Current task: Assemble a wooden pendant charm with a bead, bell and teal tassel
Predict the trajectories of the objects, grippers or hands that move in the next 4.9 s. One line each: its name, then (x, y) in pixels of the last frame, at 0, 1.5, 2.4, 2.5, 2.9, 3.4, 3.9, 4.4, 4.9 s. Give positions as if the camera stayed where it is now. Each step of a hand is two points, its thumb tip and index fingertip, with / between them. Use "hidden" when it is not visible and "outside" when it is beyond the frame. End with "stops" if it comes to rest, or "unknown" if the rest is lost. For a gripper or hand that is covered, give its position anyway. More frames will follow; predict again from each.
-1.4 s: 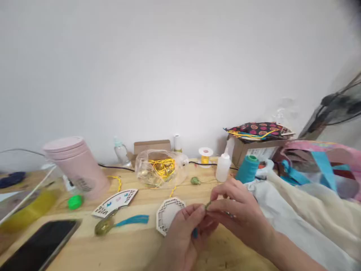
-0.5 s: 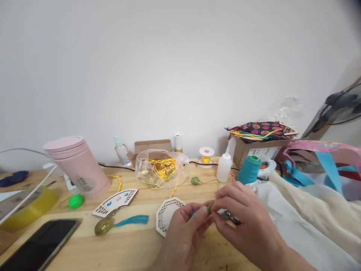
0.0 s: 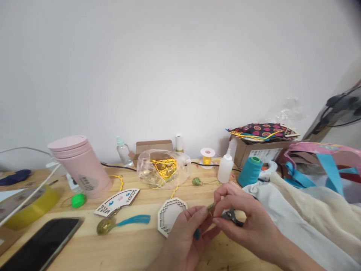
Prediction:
left hand: (208, 206)/(211, 210) (211, 209)/(214, 208) (213, 213)/(215, 217) (214, 213)/(215, 217) (213, 213)/(214, 214) (215, 215)/(216, 218) (213, 210)/(213, 214) stops
right hand: (217, 214)/(216, 219) (223, 208)/(218, 214) (223, 211)/(220, 218) (223, 211)/(219, 218) (220, 211)/(220, 218) (221, 211)/(223, 223) (222, 212)/(217, 217) (222, 210)/(217, 217) (220, 210)/(217, 219)

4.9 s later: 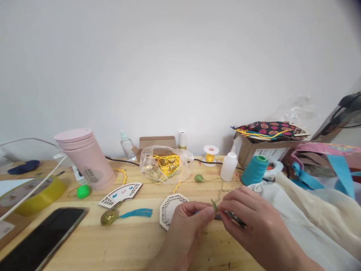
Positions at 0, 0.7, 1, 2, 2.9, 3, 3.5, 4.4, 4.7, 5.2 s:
right hand: (224, 207)/(220, 216) (224, 209)/(218, 214) (227, 209)/(222, 216) (223, 206)/(218, 214) (222, 208)/(220, 215) (223, 208)/(219, 212) (222, 208)/(217, 213) (223, 206)/(222, 215) (224, 205)/(218, 206) (224, 204)/(218, 211)

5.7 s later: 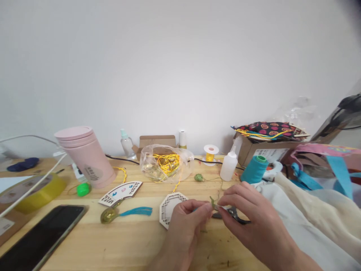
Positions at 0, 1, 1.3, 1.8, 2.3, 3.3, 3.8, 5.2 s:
left hand: (213, 203)/(211, 208) (215, 206)/(216, 210) (213, 205)/(215, 209) (214, 206)/(214, 209) (215, 207)/(212, 212) (218, 207)/(216, 213) (216, 206)/(215, 210) (216, 209)/(213, 213)
right hand: (223, 205)/(220, 210) (223, 206)/(221, 215) (221, 204)/(222, 214) (220, 203)/(220, 214) (224, 204)/(219, 207) (223, 205)/(220, 213) (223, 205)/(217, 210) (215, 207)/(219, 212)

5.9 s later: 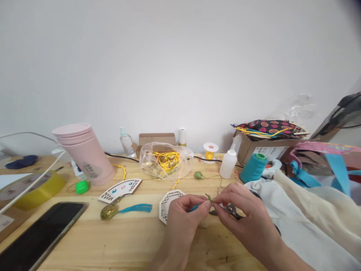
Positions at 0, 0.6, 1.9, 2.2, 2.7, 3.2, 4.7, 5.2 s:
teal tassel with green thread-wrapped top: (201, 205) (202, 206) (209, 205) (206, 208) (211, 205) (209, 208) (213, 208) (210, 213)
left hand: (212, 200)/(211, 204) (214, 203)/(214, 208) (215, 204)/(214, 210) (217, 207)/(217, 214) (218, 208)/(216, 210) (216, 208)/(215, 212) (216, 206)/(215, 211) (214, 205)/(209, 213)
right hand: (219, 203)/(215, 206) (216, 202)/(214, 208) (220, 204)/(219, 210) (224, 206)/(222, 213) (219, 206)/(221, 213) (221, 208)/(221, 214) (219, 204)/(214, 208) (215, 203)/(211, 209)

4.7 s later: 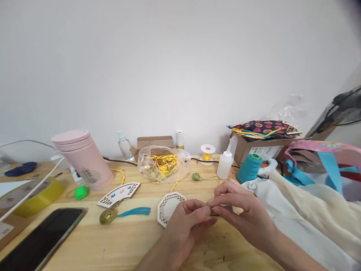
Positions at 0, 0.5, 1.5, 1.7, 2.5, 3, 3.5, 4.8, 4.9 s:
teal tassel with green thread-wrapped top: (209, 209) (205, 214) (211, 210) (211, 211) (214, 219) (215, 222) (211, 217) stops
left hand: (211, 207)/(210, 212) (209, 206)/(204, 214) (212, 208)/(208, 213) (212, 210)/(207, 214) (220, 223)/(212, 225) (221, 226)/(212, 226) (214, 221)/(206, 221) (215, 221)/(210, 222) (215, 220)/(209, 221)
right hand: (214, 205)/(209, 209) (210, 204)/(206, 210) (218, 209)/(213, 205) (215, 210)/(210, 213) (222, 221)/(217, 226) (222, 221)/(220, 226) (216, 222)/(217, 226) (221, 216)/(222, 225) (221, 218)/(222, 226)

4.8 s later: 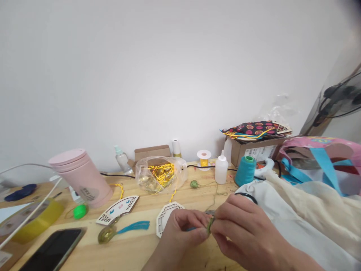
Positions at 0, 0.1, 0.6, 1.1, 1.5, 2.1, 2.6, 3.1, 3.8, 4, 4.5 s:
teal tassel with green thread-wrapped top: (204, 227) (204, 226) (204, 226) (203, 225) (202, 223) (203, 219) (207, 218) (205, 216) (206, 222) (206, 222) (200, 232)
left hand: (210, 231)/(204, 233) (210, 230)/(203, 231) (210, 229)/(205, 231) (210, 230)/(203, 231) (210, 227)/(204, 231) (210, 222)/(205, 224) (210, 218)/(209, 214) (206, 217)/(205, 212) (209, 221)/(206, 217) (209, 221)/(207, 218) (210, 220)/(209, 217)
right hand: (216, 225)/(218, 235) (216, 227)/(218, 236) (215, 223)/(220, 235) (215, 220)/(213, 232) (216, 225)/(208, 229) (214, 217)/(213, 226) (215, 217)/(212, 224) (213, 217)/(207, 218) (216, 217)/(211, 223) stops

